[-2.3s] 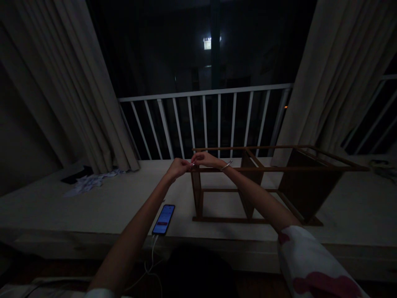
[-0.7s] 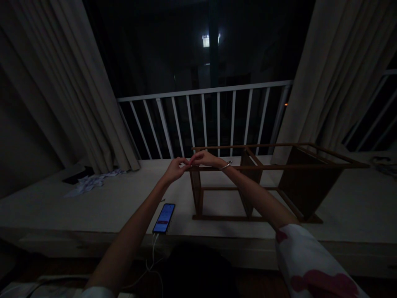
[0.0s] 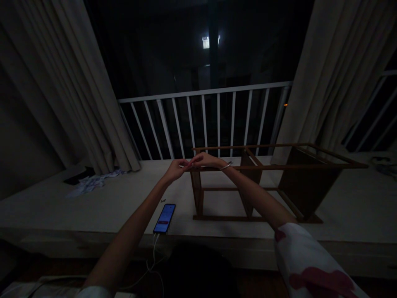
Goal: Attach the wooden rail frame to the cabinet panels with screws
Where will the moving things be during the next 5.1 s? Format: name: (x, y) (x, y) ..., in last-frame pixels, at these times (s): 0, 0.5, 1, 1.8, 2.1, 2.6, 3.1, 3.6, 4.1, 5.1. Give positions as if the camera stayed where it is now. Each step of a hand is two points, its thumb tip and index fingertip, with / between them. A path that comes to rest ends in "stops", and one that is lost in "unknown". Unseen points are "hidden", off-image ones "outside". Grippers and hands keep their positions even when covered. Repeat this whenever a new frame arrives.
left hand: (194, 165)/(192, 167) (192, 167)/(192, 167) (189, 166)/(188, 168) (184, 165)/(186, 166) (185, 165)/(187, 166) (191, 165)/(190, 168) stops
right hand: (195, 166)/(190, 166) (194, 167)/(190, 166) (194, 166)/(191, 166) (194, 167)/(191, 167) (194, 167)/(191, 167) (193, 166)/(192, 167) (194, 159)/(191, 158) (192, 161)/(190, 161) (193, 160)/(195, 162) (194, 163)/(196, 167)

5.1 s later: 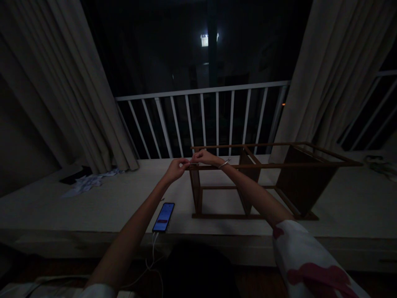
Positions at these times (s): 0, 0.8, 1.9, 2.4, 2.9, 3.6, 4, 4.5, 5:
left hand: (190, 164)/(191, 165) (190, 166)/(190, 165) (191, 166)/(190, 167) (190, 166)/(190, 167) (190, 166)/(190, 167) (189, 166)/(189, 168) (187, 166)/(189, 168) (187, 166)/(188, 169) (184, 167)/(184, 169)

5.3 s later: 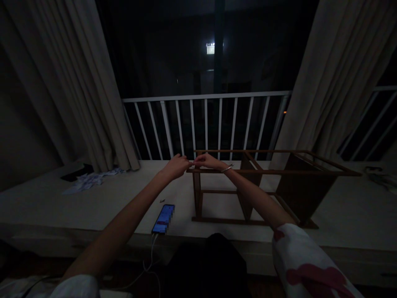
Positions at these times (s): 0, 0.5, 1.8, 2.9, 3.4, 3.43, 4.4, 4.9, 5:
left hand: (185, 166)/(190, 169) (189, 167)/(194, 168) (193, 169)/(195, 164) stops

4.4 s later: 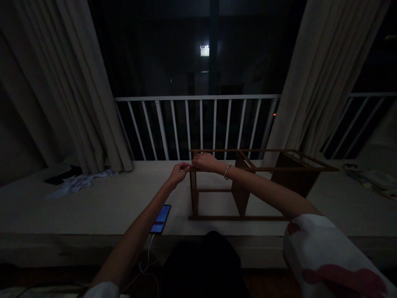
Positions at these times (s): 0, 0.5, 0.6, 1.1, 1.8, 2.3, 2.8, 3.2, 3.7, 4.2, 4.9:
left hand: (191, 168)/(191, 167) (190, 168)/(190, 168) (190, 168)/(190, 168) (189, 168)/(189, 166) (189, 168)/(188, 167) (190, 168)/(189, 161) (189, 165)/(193, 160) (191, 164)/(195, 164) (192, 164)/(194, 164) (187, 164)/(189, 166) (185, 168)/(187, 171)
right hand: (194, 168)/(196, 165) (198, 167)/(196, 166) (199, 165)/(196, 166) stops

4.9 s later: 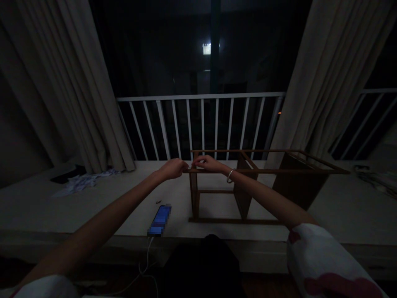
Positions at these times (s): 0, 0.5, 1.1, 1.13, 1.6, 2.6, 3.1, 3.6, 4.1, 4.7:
left hand: (184, 170)/(186, 173) (184, 167)/(187, 170) (184, 167)/(186, 169) (184, 167)/(186, 169) (191, 165)/(189, 168) (195, 166)/(192, 168) (195, 166)/(191, 169) (197, 166)/(191, 170) (196, 166)/(191, 170) (193, 170)/(190, 170)

